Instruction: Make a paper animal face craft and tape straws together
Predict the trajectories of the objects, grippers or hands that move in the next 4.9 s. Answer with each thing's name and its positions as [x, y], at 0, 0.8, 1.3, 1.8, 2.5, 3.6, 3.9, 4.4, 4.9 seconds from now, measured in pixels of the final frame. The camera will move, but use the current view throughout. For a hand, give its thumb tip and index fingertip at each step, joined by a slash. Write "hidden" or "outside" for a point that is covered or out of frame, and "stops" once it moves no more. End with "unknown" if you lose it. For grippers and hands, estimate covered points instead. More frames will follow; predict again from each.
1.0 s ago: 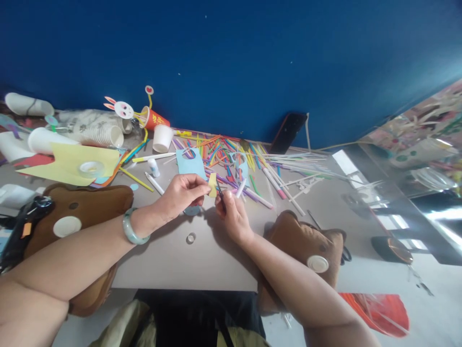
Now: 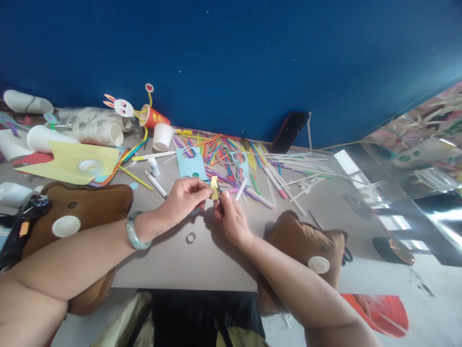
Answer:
small yellow paper cutout: [214, 188] [214, 186] [213, 186] [214, 188] [215, 191] [215, 194] [217, 205] [212, 185] [206, 177]
small dark thread snips: [219, 194] [219, 193] [218, 193] [219, 193] [219, 191] [228, 183] [231, 184] [225, 185] [215, 190]
left hand: [214, 189]/[211, 195] [213, 188]/[210, 193] [213, 188]/[210, 194] [212, 189]/[211, 195] [214, 192]/[211, 197] [212, 195]/[212, 201] [215, 203]/[213, 208] [213, 186]/[208, 192] [207, 177]/[202, 183]
right hand: [224, 188]/[217, 208] [226, 188]/[217, 208] [225, 188]/[217, 208] [224, 187]/[219, 209] [224, 187]/[219, 207] [227, 187]/[222, 200] [219, 192]/[222, 199] [230, 186]/[216, 198] [221, 191]/[210, 209]

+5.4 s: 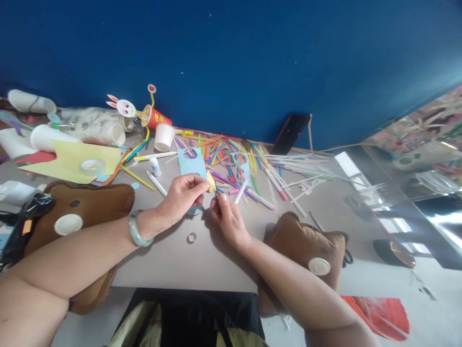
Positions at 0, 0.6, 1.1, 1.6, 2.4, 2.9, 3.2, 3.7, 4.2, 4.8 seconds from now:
small yellow paper cutout: [211, 181] [211, 182] [211, 182] [212, 185] [214, 187] [220, 193] [217, 195] [213, 192] [217, 187] [210, 179]
small dark thread snips: [217, 193] [218, 193] [218, 193] [218, 194] [230, 187] [231, 185] [229, 187] [232, 190] [236, 187] [218, 190]
left hand: [211, 183]/[207, 189] [210, 183]/[207, 190] [212, 183]/[207, 190] [212, 185]/[208, 192] [214, 191]/[211, 194] [218, 198]/[224, 195] [220, 198]/[220, 197] [214, 193]/[209, 198] [216, 193]/[213, 197] [211, 183]/[207, 189]
right hand: [223, 191]/[212, 210] [223, 190]/[215, 210] [223, 190]/[214, 210] [222, 190]/[216, 210] [219, 193]/[219, 201] [220, 194]/[227, 208] [222, 197]/[235, 216] [217, 198]/[220, 203] [218, 193]/[221, 200] [221, 194]/[213, 211]

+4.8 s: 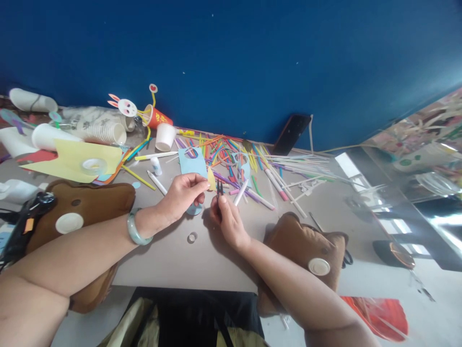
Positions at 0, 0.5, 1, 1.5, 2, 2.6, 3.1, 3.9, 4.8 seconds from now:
small yellow paper cutout: [211, 179] [212, 181] [217, 190] [218, 199] [219, 199] [219, 200] [213, 184] stops
small dark thread snips: [219, 190] [220, 191] [235, 190] [241, 191] [241, 191] [241, 191] [230, 190] [218, 192] [218, 193]
left hand: [212, 183]/[208, 189] [211, 185]/[209, 191] [214, 194]/[212, 199] [215, 202]/[213, 205] [215, 202]/[213, 206] [216, 202]/[213, 206] [213, 188]/[210, 193] stops
right hand: [222, 194]/[214, 211] [223, 194]/[216, 215] [219, 195]/[219, 197] [221, 194]/[221, 199] [222, 194]/[221, 197] [222, 193]/[223, 201] [237, 188]/[218, 202] [221, 197]/[214, 214] [219, 198]/[215, 214]

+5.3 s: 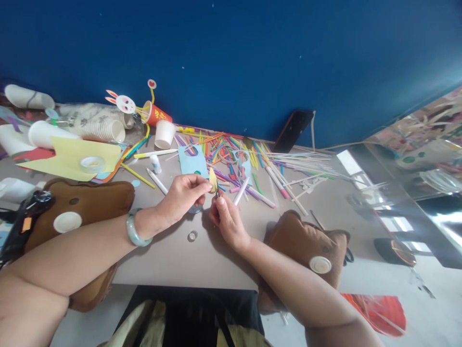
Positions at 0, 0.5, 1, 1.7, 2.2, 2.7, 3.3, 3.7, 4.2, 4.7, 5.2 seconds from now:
small yellow paper cutout: [213, 179] [213, 180] [215, 185] [214, 183] [215, 187] [218, 197] [215, 191] [216, 195] stops
small dark thread snips: [218, 191] [218, 191] [219, 192] [219, 191] [232, 188] [236, 184] [222, 190] stops
left hand: [213, 185]/[210, 190] [214, 184]/[210, 191] [215, 189]/[213, 195] [215, 187]/[212, 194] [215, 190]/[213, 196] [214, 200]/[214, 204] [213, 195]/[209, 200] [213, 197]/[211, 202] stops
right hand: [219, 195]/[216, 212] [219, 195]/[217, 212] [221, 195]/[217, 213] [219, 193]/[217, 211] [220, 193]/[223, 197] [225, 189]/[224, 198] [229, 186]/[220, 205] [230, 186]/[224, 208] stops

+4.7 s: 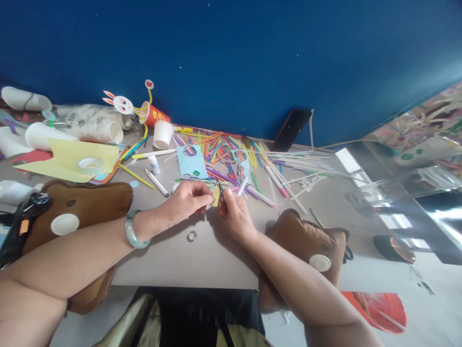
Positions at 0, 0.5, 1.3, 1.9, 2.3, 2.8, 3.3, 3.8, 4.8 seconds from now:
small yellow paper cutout: [216, 196] [215, 196] [215, 201] [218, 194] [212, 198] [213, 198] [208, 192] [210, 188] [210, 191]
small dark thread snips: [221, 191] [221, 191] [229, 188] [230, 185] [230, 185] [229, 190] [225, 184] [219, 188] [217, 189]
left hand: [213, 198]/[210, 203] [212, 199]/[209, 203] [212, 203]/[211, 207] [216, 201]/[217, 192] [219, 201]/[217, 193] [222, 202]/[214, 199] [213, 189]/[208, 194] [211, 187]/[207, 193] [213, 189]/[209, 196]
right hand: [227, 186]/[223, 208] [227, 187]/[224, 209] [218, 194]/[220, 198] [217, 192]/[221, 198] [218, 192]/[221, 197] [217, 194]/[221, 198] [229, 184]/[217, 196] [226, 185]/[214, 203] [223, 189]/[216, 207]

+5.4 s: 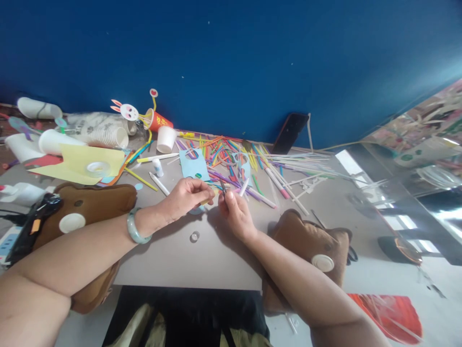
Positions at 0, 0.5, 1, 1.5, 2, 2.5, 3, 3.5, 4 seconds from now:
small yellow paper cutout: [214, 194] [215, 203] [213, 212] [216, 201] [216, 202] [215, 204] [213, 195] stops
small dark thread snips: [224, 192] [233, 184] [232, 191] [233, 183] [230, 186] [230, 186] [228, 184] [225, 188] [225, 192]
left hand: [216, 192]/[212, 201] [221, 197]/[215, 206] [222, 209]/[214, 215] [219, 196]/[217, 201] [219, 200]/[214, 205] [219, 202]/[214, 207] [216, 195]/[211, 200] stops
right hand: [226, 191]/[221, 204] [222, 197]/[218, 192] [222, 208]/[219, 205] [221, 194]/[224, 196] [218, 197]/[220, 196] [218, 196]/[221, 198] [220, 193]/[223, 201] [217, 195]/[218, 200] [213, 199]/[217, 201]

